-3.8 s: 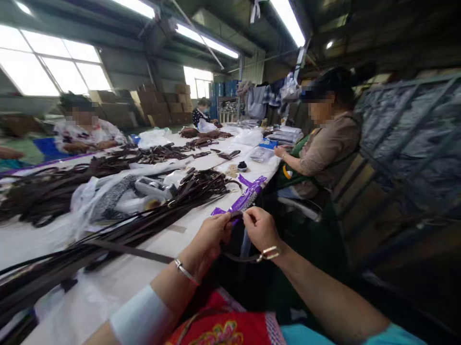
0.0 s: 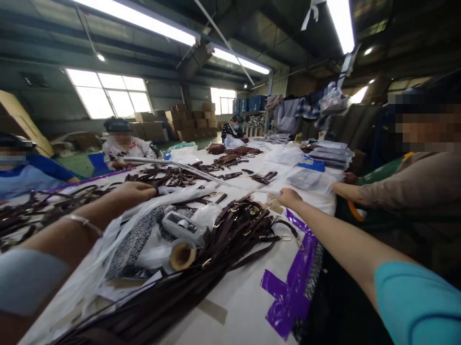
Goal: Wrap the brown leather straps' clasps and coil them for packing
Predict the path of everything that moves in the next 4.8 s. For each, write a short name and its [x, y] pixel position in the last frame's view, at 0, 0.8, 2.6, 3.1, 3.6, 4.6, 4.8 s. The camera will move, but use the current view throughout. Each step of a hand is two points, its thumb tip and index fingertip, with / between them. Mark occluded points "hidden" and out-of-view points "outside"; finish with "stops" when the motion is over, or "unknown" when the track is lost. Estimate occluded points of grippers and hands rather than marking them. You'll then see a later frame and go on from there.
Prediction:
brown leather strap with gold clasps: [202, 173] [200, 269] stops
long clear plastic sleeve: [209, 175] [227, 198] stops
left hand: [163, 199]/[159, 200] outside unknown
right hand: [280, 200]/[280, 197] [256, 268]/[252, 265] unknown

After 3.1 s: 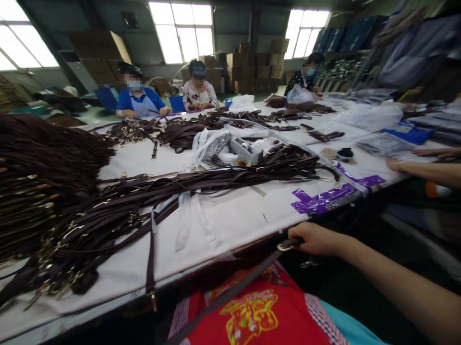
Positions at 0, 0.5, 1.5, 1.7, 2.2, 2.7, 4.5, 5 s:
brown leather strap with gold clasps: [249, 278] [215, 261] [229, 239] [228, 234] [226, 244] [222, 247] [217, 182] [236, 185]
right hand: [295, 247]/[295, 249] [233, 235]/[232, 235] [235, 224]/[230, 225] [238, 218]/[229, 218] [227, 248]/[218, 246] [221, 262]/[211, 266] unknown

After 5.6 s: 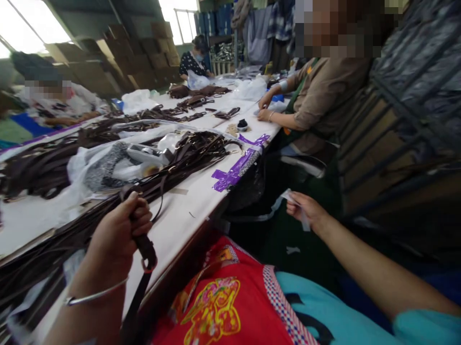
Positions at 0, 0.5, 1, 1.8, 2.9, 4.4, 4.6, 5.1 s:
brown leather strap with gold clasps: [145, 249] [228, 203] [218, 209] [230, 222] [216, 224] [229, 229] stops
long clear plastic sleeve: [287, 199] [234, 223] [236, 214] [241, 203] [242, 193] [237, 214] [232, 220] [229, 219]
left hand: [145, 194]/[148, 206] [235, 212]/[230, 217] [214, 203]/[215, 216] [233, 225]/[235, 236] [217, 243]/[214, 259] [235, 223]/[237, 227] [234, 232]/[237, 229] [229, 240]/[236, 237]
right hand: [285, 194]/[292, 201] [229, 203]/[230, 201] [236, 214]/[238, 216] [239, 200]/[241, 203] [241, 196]/[242, 198] [234, 220]/[242, 233] [237, 219]/[240, 226] [233, 226]/[234, 232]

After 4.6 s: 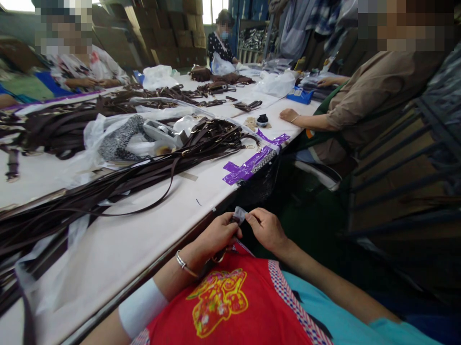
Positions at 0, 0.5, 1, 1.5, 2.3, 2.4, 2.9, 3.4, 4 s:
brown leather strap with gold clasps: [236, 223] [235, 226] [233, 230] [231, 226] [231, 234] [229, 234] [229, 237] [226, 234] [235, 220]
long clear plastic sleeve: [240, 215] [237, 213] [235, 214] [232, 213] [234, 212] [233, 212] [231, 216] [240, 229] [242, 209]
left hand: [241, 227]/[244, 225] [234, 234]/[241, 233] [233, 233]/[235, 236] [231, 229]/[232, 232] [230, 230]/[231, 237] [230, 228]/[232, 235] [226, 243]/[230, 237] [220, 240]/[216, 255] [235, 223]/[232, 233]
right hand: [246, 215]/[247, 222] [240, 221]/[240, 227] [237, 224]/[236, 230] [237, 222]/[237, 226] [235, 228]/[235, 233] [234, 228]/[237, 233] [232, 228]/[234, 234] [244, 223]/[242, 227] [243, 222]/[242, 230]

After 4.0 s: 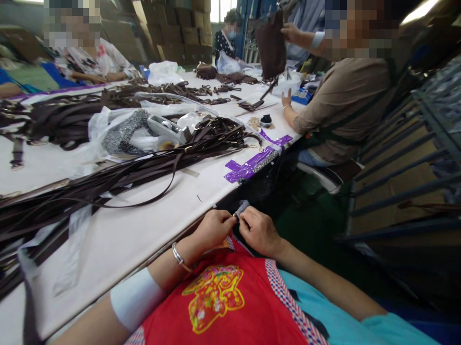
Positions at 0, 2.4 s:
brown leather strap with gold clasps: [235, 218] [191, 157]
long clear plastic sleeve: [242, 207] [270, 202]
right hand: [242, 220]/[241, 227] [266, 183]/[264, 185]

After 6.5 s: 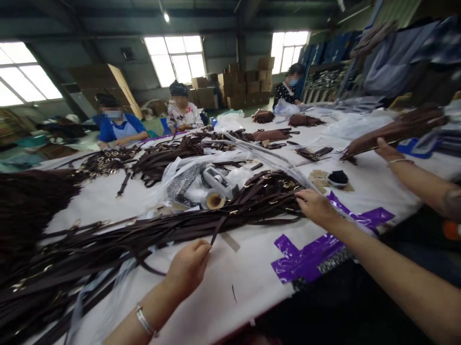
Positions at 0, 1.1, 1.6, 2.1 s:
brown leather strap with gold clasps: [220, 225] [149, 208] [132, 334] outside
right hand: [297, 200]/[292, 198] [245, 147]/[242, 150] [196, 220]/[190, 227] outside

